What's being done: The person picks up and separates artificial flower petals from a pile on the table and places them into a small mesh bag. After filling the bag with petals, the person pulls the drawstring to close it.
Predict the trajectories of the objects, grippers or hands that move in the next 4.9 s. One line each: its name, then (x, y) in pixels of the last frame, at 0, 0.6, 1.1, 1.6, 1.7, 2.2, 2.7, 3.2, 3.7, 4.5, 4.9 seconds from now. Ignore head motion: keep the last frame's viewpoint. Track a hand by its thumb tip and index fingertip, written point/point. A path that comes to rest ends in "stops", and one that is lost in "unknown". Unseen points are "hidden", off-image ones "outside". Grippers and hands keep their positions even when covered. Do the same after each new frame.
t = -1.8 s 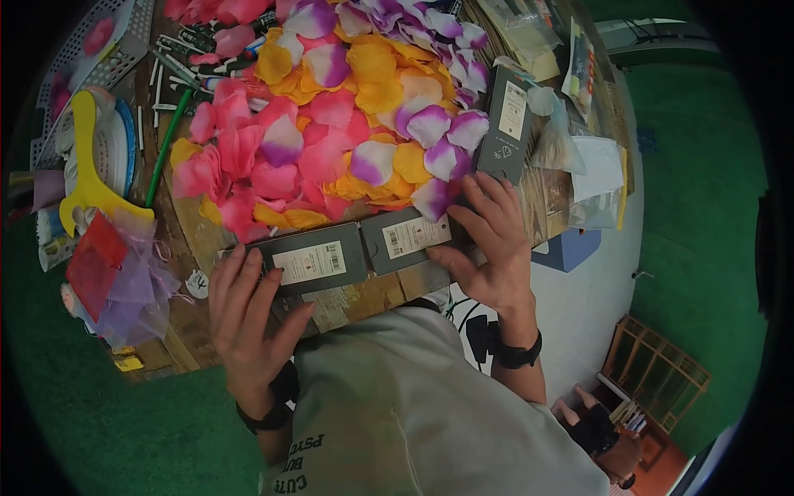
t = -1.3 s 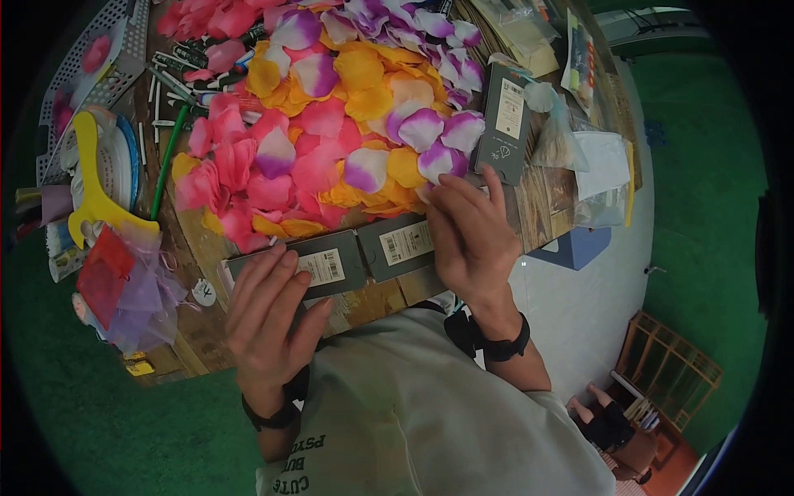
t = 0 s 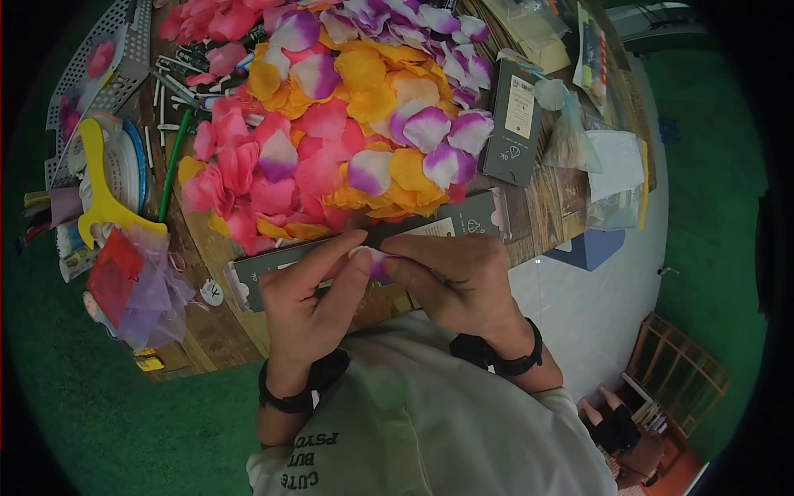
purple and white petal stack: (372, 263) (348, 242) (352, 245) (355, 250) (356, 250) (349, 240) (356, 264) (363, 252) (376, 266) (290, 252) (317, 237)
purple and white petal: (448, 165) (448, 165) (453, 147) (431, 166) (418, 184) (370, 219) (359, 261) hidden hidden hidden hidden
purple and white petal: hidden hidden hidden hidden hidden (327, 204) (327, 204) (327, 204) (327, 204) (316, 211) (314, 276)
left hand: (362, 262)/(363, 235) (339, 246)/(355, 231) (340, 247)/(358, 237) (341, 251)/(358, 240) (343, 248)/(361, 240) (331, 233)/(357, 221) (321, 234)/(356, 225) (347, 254)/(367, 232) (358, 265)/(377, 248) (273, 256)/(288, 240) (296, 249)/(313, 232)
right hand: (396, 266)/(391, 237) (421, 207)/(439, 167) (454, 190)/(466, 176) (447, 199)/(445, 164) (443, 207)/(433, 179) (397, 240)/(385, 228) (394, 277)/(377, 262) (393, 273)/(374, 250) (386, 269)/(377, 239) (345, 206)/(325, 198) (337, 257)/(327, 242)

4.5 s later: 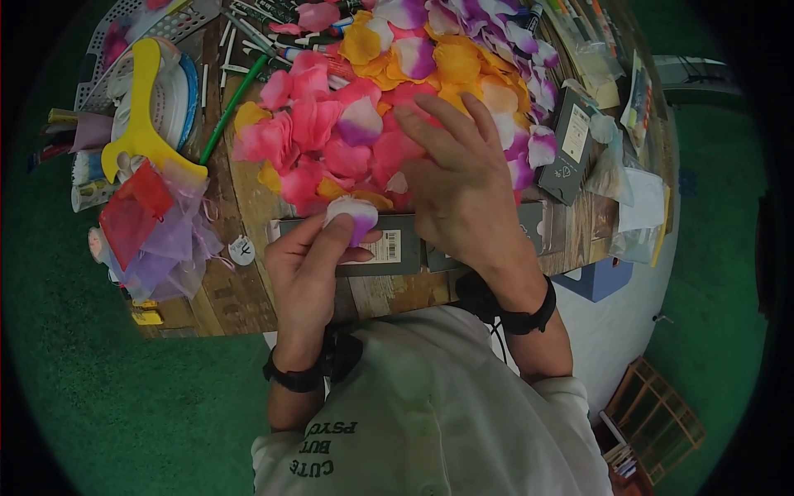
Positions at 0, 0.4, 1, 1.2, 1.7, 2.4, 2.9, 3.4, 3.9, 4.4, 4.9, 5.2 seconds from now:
purple and white petal stack: (352, 219) (385, 209) (403, 222) (410, 232) (419, 243) (402, 232) (401, 215) (423, 220) (446, 239) (444, 238) stops
purple and white petal: (398, 182) (393, 243) (403, 221) hidden hidden hidden hidden hidden hidden hidden hidden hidden
purple and white petal: (449, 159) (449, 159) (449, 159) (449, 159) (449, 159) (462, 159) (473, 159) (428, 230) hidden hidden hidden hidden
left hand: (341, 218)/(358, 205) (370, 215)/(387, 203) (400, 228)/(417, 212) (401, 233)/(417, 216) (422, 253)/(429, 234) (387, 230)/(400, 225) (395, 215)/(408, 204) (416, 223)/(434, 209) (433, 240)/(448, 222) (429, 235)/(448, 221) (420, 233)/(435, 219) (423, 233)/(440, 220)
right hand: (427, 184)/(411, 172) (421, 228)/(414, 211) (434, 220)/(433, 203) (438, 227)/(439, 197) (442, 238)/(439, 218) (446, 162)/(454, 142) (484, 161)/(483, 149) (444, 265)/(447, 220) (450, 235)/(447, 205) (494, 192)/(504, 172) (513, 149)/(522, 131) (512, 145)/(519, 132)

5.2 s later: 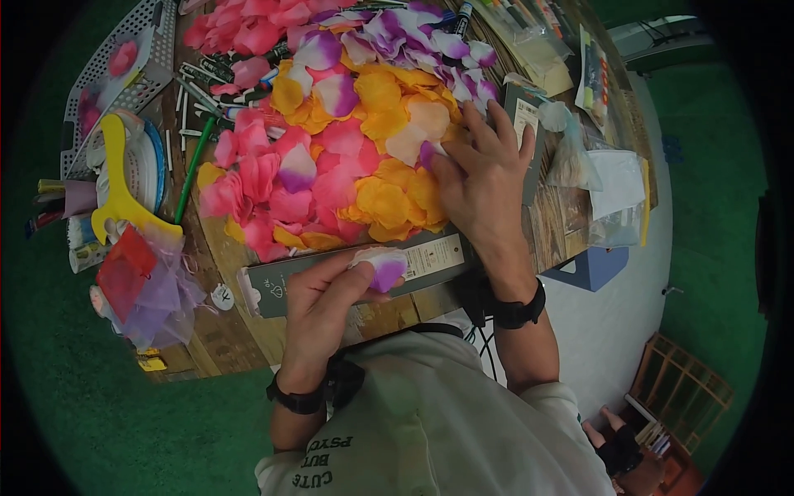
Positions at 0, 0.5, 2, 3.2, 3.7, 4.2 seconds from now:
purple and white petal stack: (381, 268) (387, 278) (358, 274) (379, 260) (385, 266) (381, 268)
purple and white petal: (431, 155) (384, 223) (359, 274) hidden hidden hidden
purple and white petal: (483, 151) (483, 151) (483, 151) (483, 151) (482, 148) (384, 275)
left hand: (363, 265)/(382, 248) (360, 285)/(378, 247) (343, 272)/(364, 252) (360, 261)/(376, 245) (367, 267)/(382, 250) (367, 266)/(393, 250)
right hand: (448, 159)/(453, 144) (402, 230)/(400, 204) (373, 281)/(357, 252) (475, 183)/(488, 164) (491, 166)/(492, 161) (431, 283)/(413, 264)

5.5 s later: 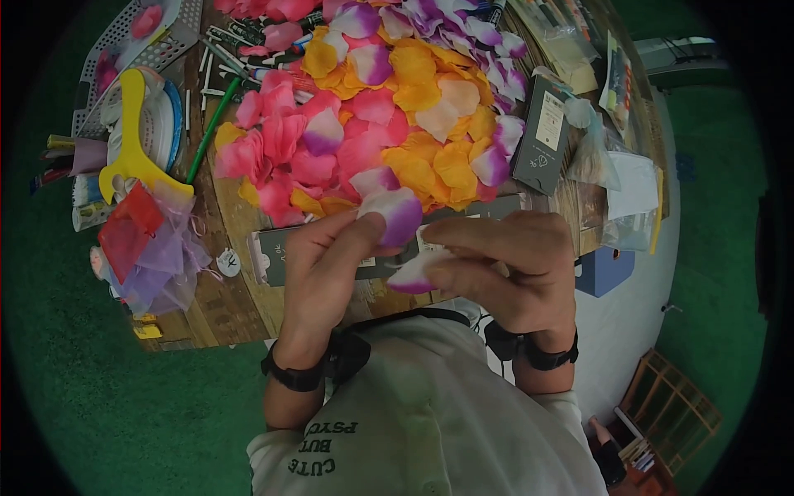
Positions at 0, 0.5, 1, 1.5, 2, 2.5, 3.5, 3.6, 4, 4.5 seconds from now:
purple and white petal stack: (391, 216) (413, 244) (418, 236) (411, 235) (416, 236) (438, 243) (400, 226) (400, 229) (416, 233) (416, 229)
purple and white petal: (418, 272) (415, 245) hidden hidden hidden hidden hidden hidden hidden hidden
purple and white petal: (507, 134) (507, 134) (507, 134) (507, 134) (513, 129) (447, 184) (404, 236) (404, 235) hidden hidden
left hand: (368, 215)/(385, 206) (394, 246)/(412, 227) (424, 248)/(427, 239) (398, 237)/(408, 237) (399, 239)/(409, 232) (417, 242)/(433, 226) (387, 225)/(407, 222) (390, 228)/(414, 223) (401, 238)/(419, 234) (407, 235)/(415, 216)
right hand: (446, 265)/(437, 228) (436, 243)/(428, 197) (438, 240)/(433, 211) (507, 151)/(521, 133) (531, 144)/(529, 131) (477, 181)/(453, 161) (427, 227)/(422, 205) (425, 224)/(422, 195) (431, 228)/(430, 200) (433, 223)/(437, 198)

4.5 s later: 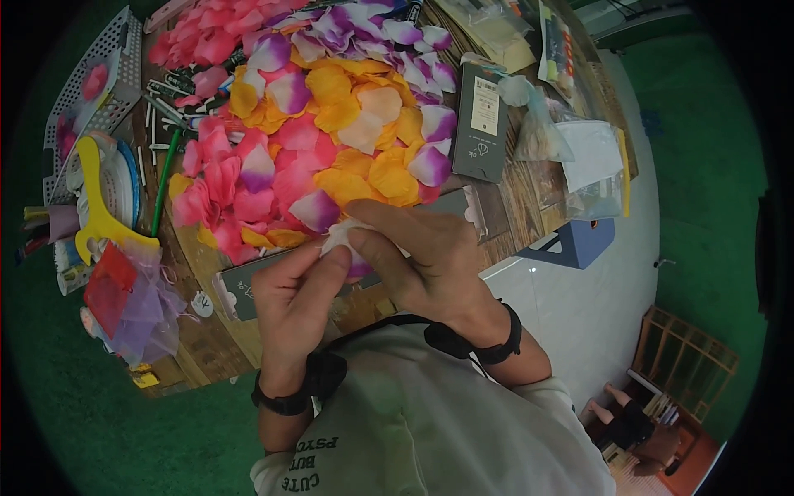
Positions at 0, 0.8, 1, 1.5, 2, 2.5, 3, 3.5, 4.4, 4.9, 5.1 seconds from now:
purple and white petal stack: (349, 248) (352, 253) (353, 248) (350, 251) (346, 251) (335, 241) (343, 255) (356, 256) (352, 247) (322, 232) (319, 246)
purple and white petal: (438, 123) (438, 123) (438, 123) (440, 119) (448, 113) (363, 290) (352, 254) hidden hidden hidden hidden
purple and white petal: (429, 165) (429, 165) (429, 165) (429, 165) (429, 165) (429, 165) (429, 165) (429, 165) (426, 152) (329, 225) (323, 239)
left hand: (341, 255)/(349, 234) (337, 254)/(344, 239) (337, 254)/(345, 239) (336, 253)/(343, 238) (331, 253)/(339, 238) (324, 248)/(335, 238) (329, 259)/(337, 243) (346, 262)/(356, 246) (338, 251)/(347, 235) (311, 240)/(319, 221) (302, 251)/(315, 228)
right hand: (362, 239)/(361, 214) (405, 152)/(439, 126) (447, 140)/(463, 125) (447, 125)/(452, 123) (452, 120)/(457, 113) (378, 272)/(362, 252) (355, 255)/(342, 210) (387, 234)/(384, 197) (461, 154)/(445, 143) (348, 258)/(353, 241) (341, 288)/(338, 245)

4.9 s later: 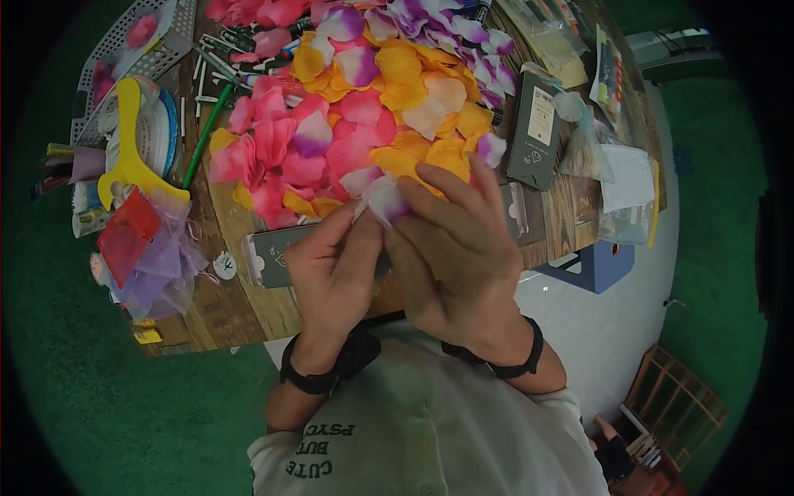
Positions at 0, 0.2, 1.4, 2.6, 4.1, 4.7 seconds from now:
purple and white petal stack: (382, 205) (377, 218) (403, 231) (425, 239) (399, 233) (404, 242)
purple and white petal: (387, 200) (378, 213) (405, 231) hidden hidden hidden
left hand: (367, 211)/(376, 195) (356, 221)/(371, 201) (385, 235)/(407, 220) (413, 252)/(406, 216) (379, 233)/(379, 209) (382, 236)/(392, 211)
right hand: (407, 234)/(415, 217) (397, 263)/(401, 219) (428, 210)/(435, 181) (437, 238)/(432, 211) (487, 161)/(499, 144) (507, 155)/(502, 138)

